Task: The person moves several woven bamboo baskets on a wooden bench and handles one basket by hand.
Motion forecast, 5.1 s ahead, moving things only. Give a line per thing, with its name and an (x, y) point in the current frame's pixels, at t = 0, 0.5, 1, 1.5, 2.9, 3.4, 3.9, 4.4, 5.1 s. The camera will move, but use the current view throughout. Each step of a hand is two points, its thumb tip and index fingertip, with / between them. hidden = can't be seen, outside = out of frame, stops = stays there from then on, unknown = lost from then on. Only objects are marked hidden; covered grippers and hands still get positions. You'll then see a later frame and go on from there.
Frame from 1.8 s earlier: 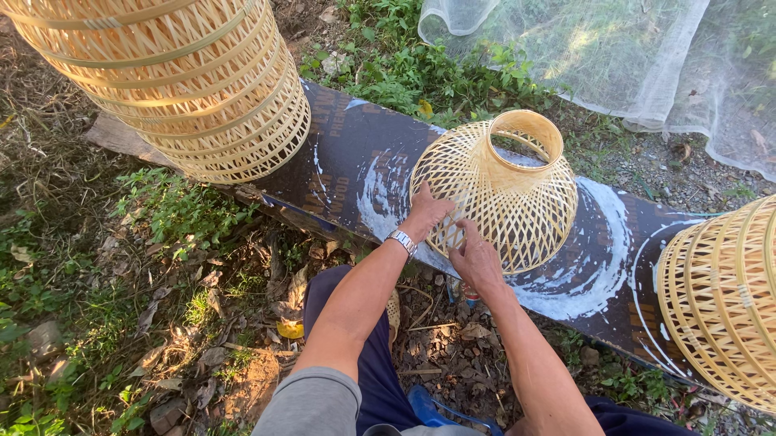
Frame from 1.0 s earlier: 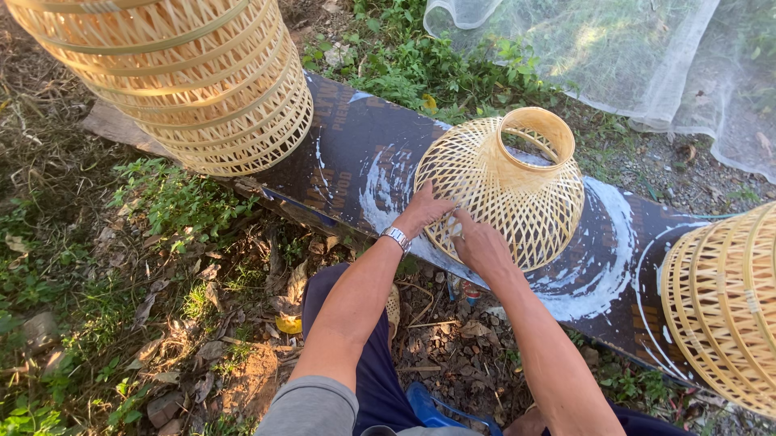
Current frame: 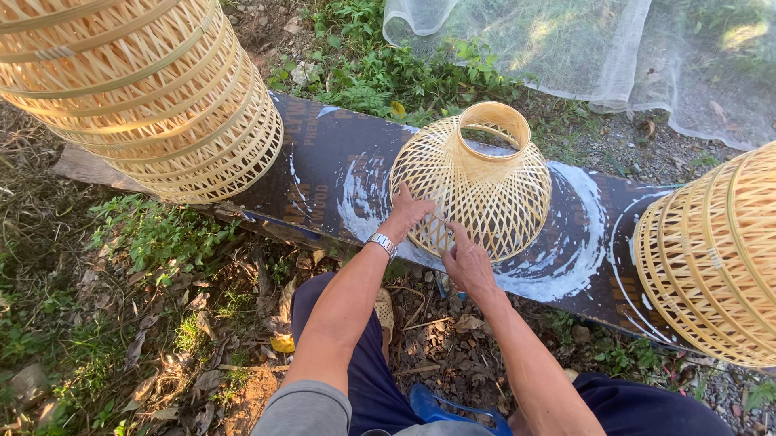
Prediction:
left hand: (433, 209)/(399, 184) (433, 208)/(399, 185) (434, 208)/(398, 185) (436, 206)/(400, 185) (494, 173)/(490, 166) (494, 173)/(486, 170) (496, 173)/(495, 166) (501, 175)/(499, 170) (499, 175)/(502, 170)
right hand: (443, 251)/(452, 228) (456, 253)/(463, 234) (465, 251)/(474, 232) (461, 248)/(467, 231) (485, 264)/(495, 247) (478, 252)/(484, 238) (489, 260)/(501, 242) (486, 256)/(499, 239) (481, 269)/(491, 246)

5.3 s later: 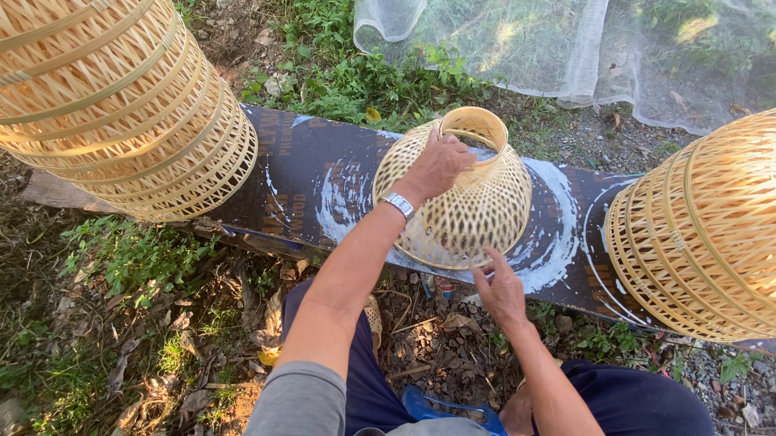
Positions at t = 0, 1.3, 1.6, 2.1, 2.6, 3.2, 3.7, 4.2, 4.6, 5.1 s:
woven bamboo basket with narrow neck: (457, 188) (452, 185) (452, 185) (453, 186) (439, 194) (309, 156) (288, 162) (314, 157) (324, 144) (324, 144)
woven bamboo basket with narrow neck: (737, 196) (737, 196) (737, 196) (737, 196) hidden hidden hidden hidden outside outside
left hand: (461, 159)/(466, 166) (451, 160)/(456, 157) (450, 161)/(455, 158) (449, 172)/(456, 147) (443, 168)/(450, 163) (305, 128)/(310, 125) (313, 130)/(306, 98) (335, 132)/(314, 103) (422, 186)/(416, 157) (432, 199)/(435, 172)
right hand: (473, 271)/(485, 250) (460, 251)/(468, 229) (457, 251)/(466, 232) (467, 266)/(483, 242) (486, 288)/(495, 272) (480, 282)/(490, 264) (490, 266)/(499, 250) (571, 269)/(581, 246) outside outside

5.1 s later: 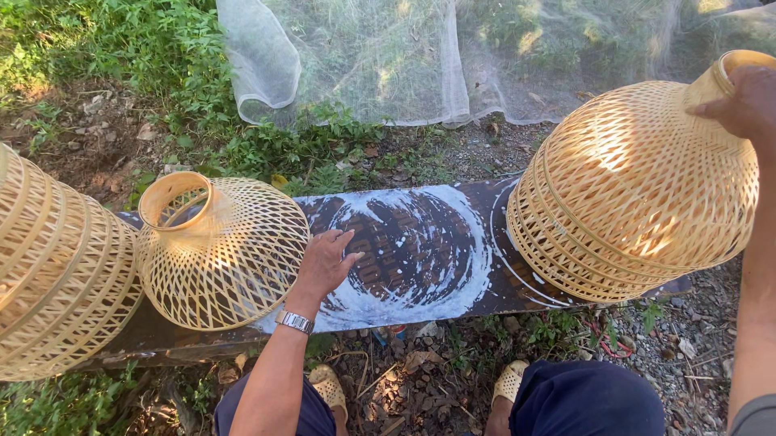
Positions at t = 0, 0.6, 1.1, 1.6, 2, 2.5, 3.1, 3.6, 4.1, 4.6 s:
woven bamboo basket with narrow neck: (661, 167) (602, 108) (410, 227) (405, 235) (410, 234) (412, 232) (412, 232) (416, 239) stops
left hand: (356, 257)/(350, 231) (353, 249)/(345, 226) (340, 235)/(327, 215) (356, 234)/(348, 210) (407, 227)/(404, 193) (425, 213)/(426, 201) (423, 214)/(423, 208) (415, 224)/(416, 214) (429, 220)/(423, 219) (422, 221)/(416, 222)
right hand: (680, 110)/(714, 101) (610, 79)/(632, 60) (424, 213)/(442, 197) (447, 259)/(453, 247) (442, 294)/(448, 276) (433, 296)/(438, 276) (433, 294)/(436, 279) (451, 303)/(455, 291) (442, 300)/(446, 281) (441, 309)/(443, 292)

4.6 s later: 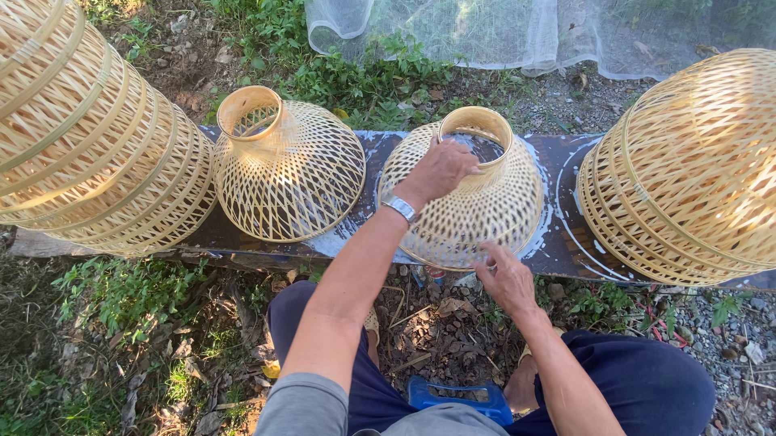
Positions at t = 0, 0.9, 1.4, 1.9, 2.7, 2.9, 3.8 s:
woven bamboo basket with narrow neck: (464, 188) (456, 186) (456, 187) (455, 180) (451, 184) stops
left hand: (477, 169)/(470, 170) (463, 170)/(460, 168) (456, 163)/(457, 168) (451, 156)/(469, 159) (459, 163)/(456, 163) stops
right hand: (479, 265)/(485, 249) (470, 258)/(475, 240) (475, 258)/(481, 244) (483, 258)/(492, 242) (464, 252)/(473, 236) (464, 252)/(473, 236) (455, 257)/(462, 233)

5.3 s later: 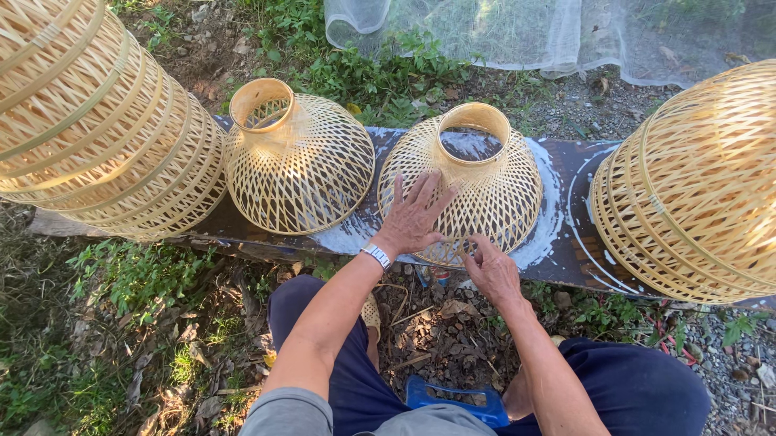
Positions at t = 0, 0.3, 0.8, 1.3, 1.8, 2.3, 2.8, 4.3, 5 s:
left hand: (445, 243)/(455, 188) (444, 240)/(456, 190) (507, 168)/(505, 136) (480, 170)/(478, 159) (481, 172)/(482, 163) (481, 172)/(479, 166) (481, 172)/(478, 166) (480, 171)/(485, 169) (491, 171)/(485, 169)
right hand: (466, 259)/(470, 240) (466, 259)/(471, 240) (505, 250)/(519, 238) (471, 263)/(480, 242) (458, 264)/(464, 240) (457, 265)/(463, 243) (445, 261)/(452, 234) (489, 272)/(499, 255) (481, 265)/(493, 244)

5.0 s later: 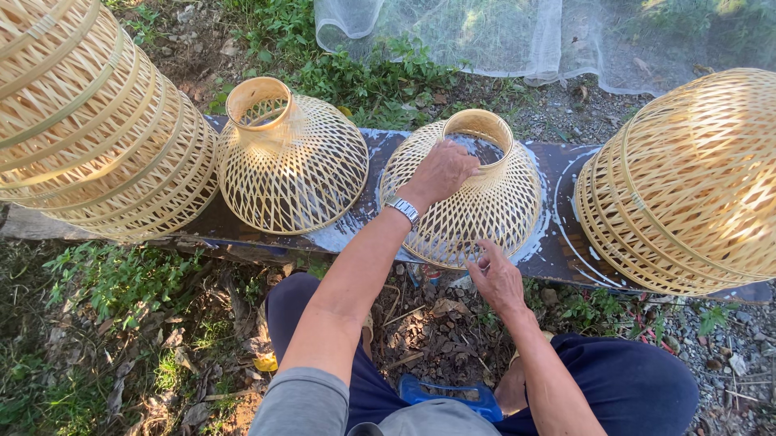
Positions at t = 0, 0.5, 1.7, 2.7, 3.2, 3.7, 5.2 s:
left hand: (479, 172)/(473, 170) (478, 172)/(473, 171) (481, 168)/(480, 169) (474, 137)/(469, 141) (476, 135)/(468, 140) (474, 130)/(468, 135) (487, 145)/(483, 146)
right hand: (469, 264)/(480, 244) (467, 263)/(475, 243) (464, 274)/(473, 260) (454, 257)/(463, 236) (454, 262)/(461, 239) (461, 260)/(471, 236) (469, 257)/(484, 245)

